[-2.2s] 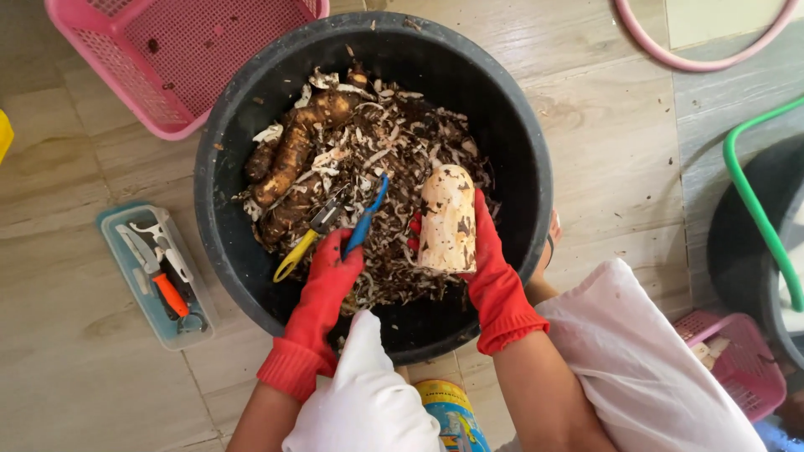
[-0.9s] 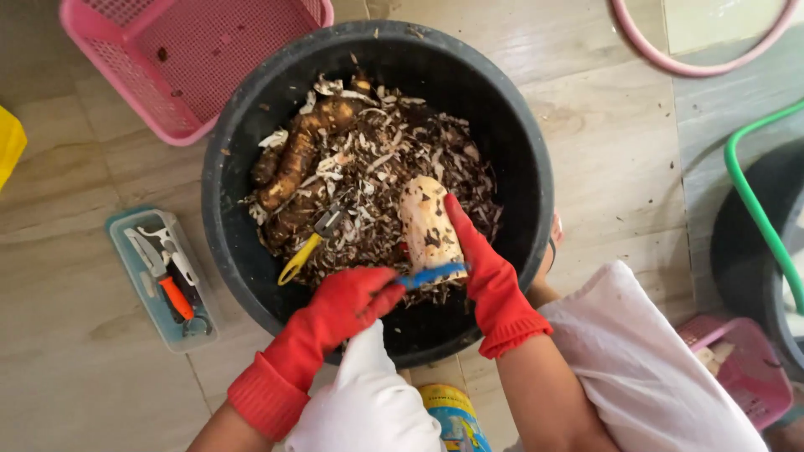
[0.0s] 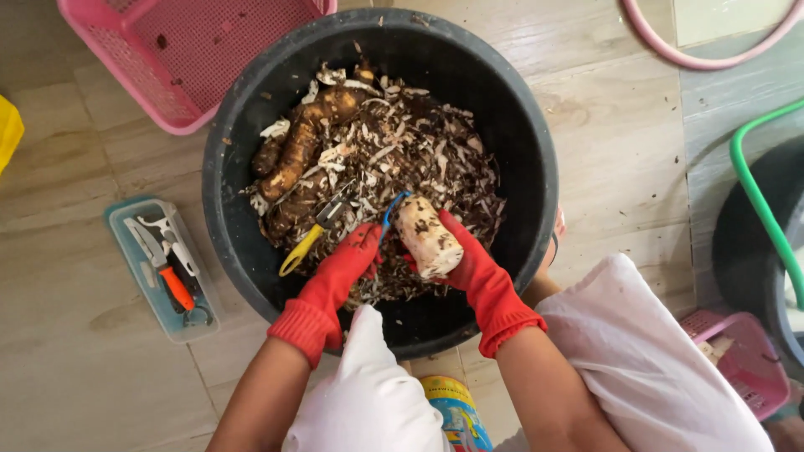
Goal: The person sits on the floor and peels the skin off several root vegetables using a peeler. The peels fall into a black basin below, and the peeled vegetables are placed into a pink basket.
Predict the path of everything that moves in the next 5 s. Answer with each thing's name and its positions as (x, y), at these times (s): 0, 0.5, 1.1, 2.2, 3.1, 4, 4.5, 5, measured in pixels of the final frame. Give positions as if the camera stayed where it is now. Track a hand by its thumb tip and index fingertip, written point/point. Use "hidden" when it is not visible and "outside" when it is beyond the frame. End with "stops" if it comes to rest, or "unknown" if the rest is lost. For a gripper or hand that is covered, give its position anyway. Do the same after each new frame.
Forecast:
blue peeler: (388, 218) (426, 245) (396, 215) (424, 232) (379, 211) (424, 234) (398, 199) (435, 269)
short peeled white root vegetable: (428, 236) (432, 233) (433, 229) (426, 225) (431, 229) (438, 218) stops
left hand: (379, 231)/(383, 236) (412, 265)/(410, 262) (388, 227)/(386, 223) (415, 253)/(413, 248) (376, 225)/(374, 227) (416, 256)/(414, 254) (401, 215)/(395, 212) (421, 283)/(423, 295)
right hand: (443, 213)/(411, 228) (433, 263)/(452, 218) (422, 256)/(444, 213) (417, 265)/(441, 215) (427, 242)/(449, 209) (472, 211)/(458, 220) (469, 220)/(452, 228) (466, 227)/(460, 228)

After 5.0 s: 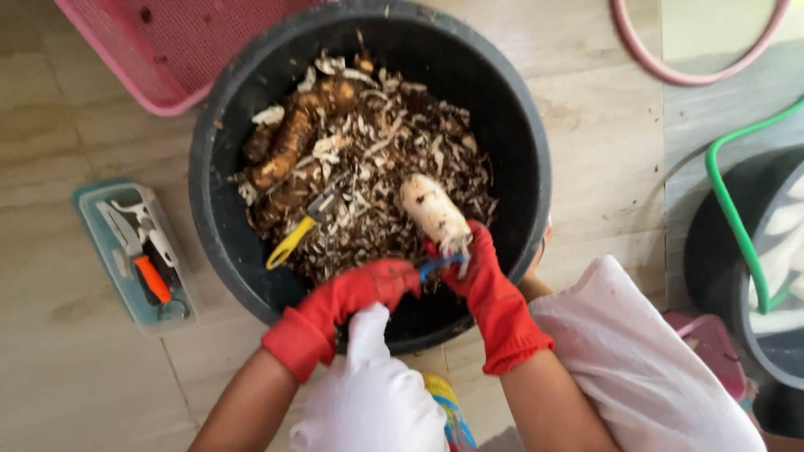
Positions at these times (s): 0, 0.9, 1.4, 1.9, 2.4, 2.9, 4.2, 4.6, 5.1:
blue peeler: (431, 266) (423, 201) (415, 192) (421, 201) (425, 209) (441, 204) (397, 203) (387, 202) (396, 198)
left hand: (417, 280)/(418, 293) (421, 230)/(415, 230) (411, 213)/(406, 214) (408, 228)/(405, 223) (417, 236)/(410, 230) (422, 228)/(425, 229) (398, 226)/(392, 229) (386, 219)/(381, 232) (394, 216)/(383, 222)
right hand: (462, 226)/(454, 226) (456, 213)/(446, 217) (463, 213)/(447, 217) (467, 214)/(446, 218) (472, 213)/(445, 217) (477, 210)/(446, 219) (463, 222)/(445, 236) (460, 220)/(438, 240) (432, 236)/(453, 229)

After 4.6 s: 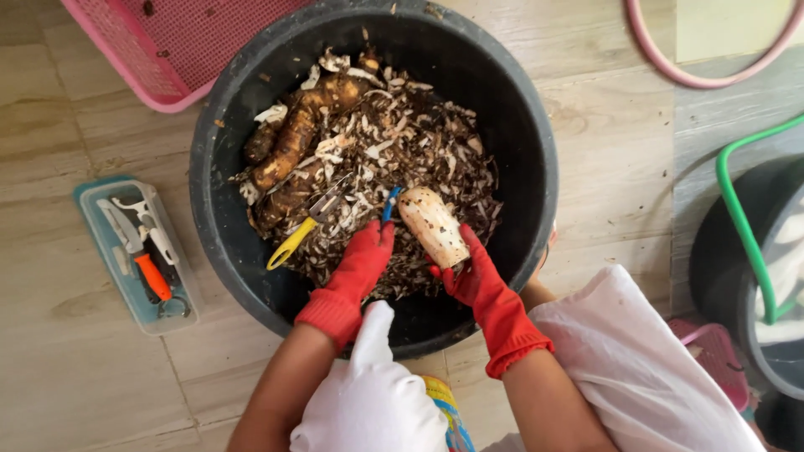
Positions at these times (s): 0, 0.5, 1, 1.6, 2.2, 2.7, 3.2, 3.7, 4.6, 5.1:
blue peeler: (387, 211) (395, 209) (373, 213) (359, 219) stops
short peeled white root vegetable: (432, 227) (430, 234) (429, 227) (407, 242) (431, 206) (425, 243) (435, 258) (451, 234) (543, 124) (761, 335)
left hand: (387, 223)/(382, 235) (395, 221)/(384, 225) (373, 226)/(355, 226) (361, 238)/(387, 243) (422, 253)/(408, 214) (410, 165)/(408, 166) (417, 196)/(412, 204) (380, 208)/(361, 194) (352, 258)/(351, 231) (256, 247)/(252, 221)
right hand: (463, 226)/(439, 244) (434, 242)/(455, 234) (425, 251)/(451, 222) (455, 182)/(446, 182) (430, 200)/(437, 183) (458, 215)/(406, 230) (457, 220)/(409, 254) (481, 212)/(416, 209) (650, 125)/(551, 114) outside/(803, 342)

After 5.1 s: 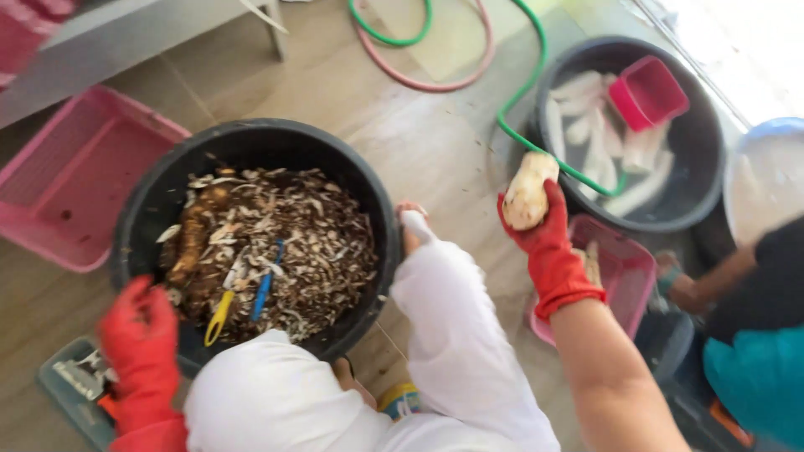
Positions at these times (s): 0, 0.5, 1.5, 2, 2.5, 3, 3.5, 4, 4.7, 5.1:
blue peeler: (266, 284) (266, 284) (266, 284) (266, 284) (266, 284) (266, 284) (266, 284) (239, 298) stops
short peeled white root vegetable: (530, 191) (572, 304) (560, 310) (554, 312) stops
left hand: (155, 294)/(147, 279) (126, 184)/(133, 172) (284, 304)/(280, 302) (290, 308)/(287, 305) (264, 316)/(269, 310) (276, 304)/(266, 307) (276, 308)/(254, 295) (243, 329)/(224, 312) stops
right hand: (549, 182)/(537, 177) (587, 314)/(577, 312) (571, 181)/(533, 156) (290, 249)/(287, 233) (355, 254)/(371, 238) (320, 280)/(332, 269) (308, 228)/(308, 211) (276, 267)/(274, 247) (302, 238)/(288, 229) (303, 264)/(306, 247)

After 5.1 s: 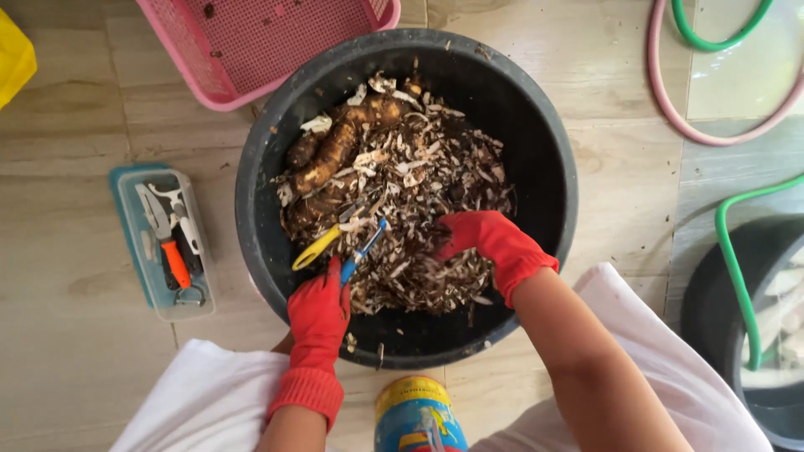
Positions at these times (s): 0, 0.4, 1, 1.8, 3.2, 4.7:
blue peeler: (359, 255) (360, 253) (358, 257) (359, 257) (499, 379) (463, 270)
long brown-skinned root vegetable: hidden hidden (439, 214) (442, 209) (509, 319) (482, 315)
left hand: (346, 282)/(336, 255) (346, 282)/(336, 255) (347, 282)/(335, 256) (346, 283)/(335, 257) (475, 397)/(466, 346) (438, 302)/(431, 290)
right hand: (438, 252)/(441, 224) (419, 297)/(430, 262) (445, 283)/(442, 264) (434, 224)/(443, 221) (474, 386)/(512, 305) (450, 354)/(496, 286)

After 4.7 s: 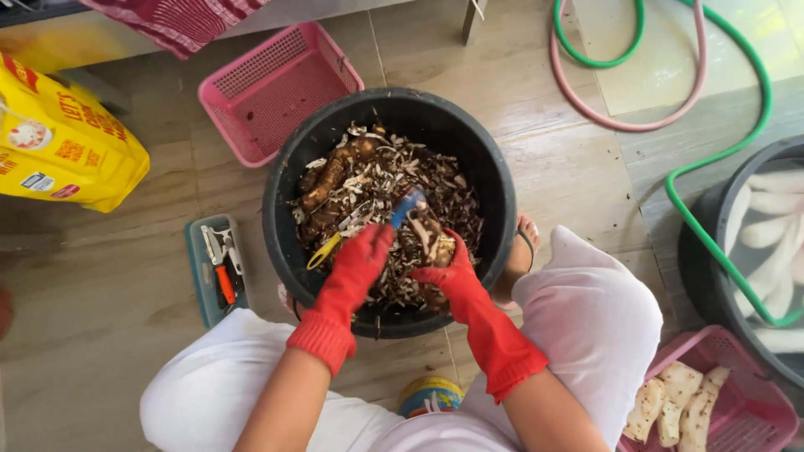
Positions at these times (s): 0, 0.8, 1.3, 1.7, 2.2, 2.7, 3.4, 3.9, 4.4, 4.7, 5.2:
blue peeler: (402, 211) (414, 246) (417, 256) (382, 203) (411, 244) (378, 207) (401, 243) (404, 232) (374, 218) (365, 206) (395, 230)
left hand: (389, 237)/(389, 239) (402, 259)/(391, 263) (404, 271)/(395, 272) (381, 226)/(375, 234) (398, 259)/(392, 262) (377, 230)/(377, 236) (388, 258)/(384, 255) (389, 253)/(384, 243) (376, 233)/(377, 243) (383, 199)/(385, 213) (393, 249)/(387, 247)
right hand: (403, 274)/(439, 230) (398, 286)/(429, 235) (396, 276)/(430, 238) (404, 281)/(429, 249) (414, 268)/(428, 251) (424, 268)/(419, 271) (431, 253)/(422, 265) (431, 257)/(420, 271) (433, 257)/(419, 274) (435, 256)/(407, 278) (388, 284)/(402, 245)

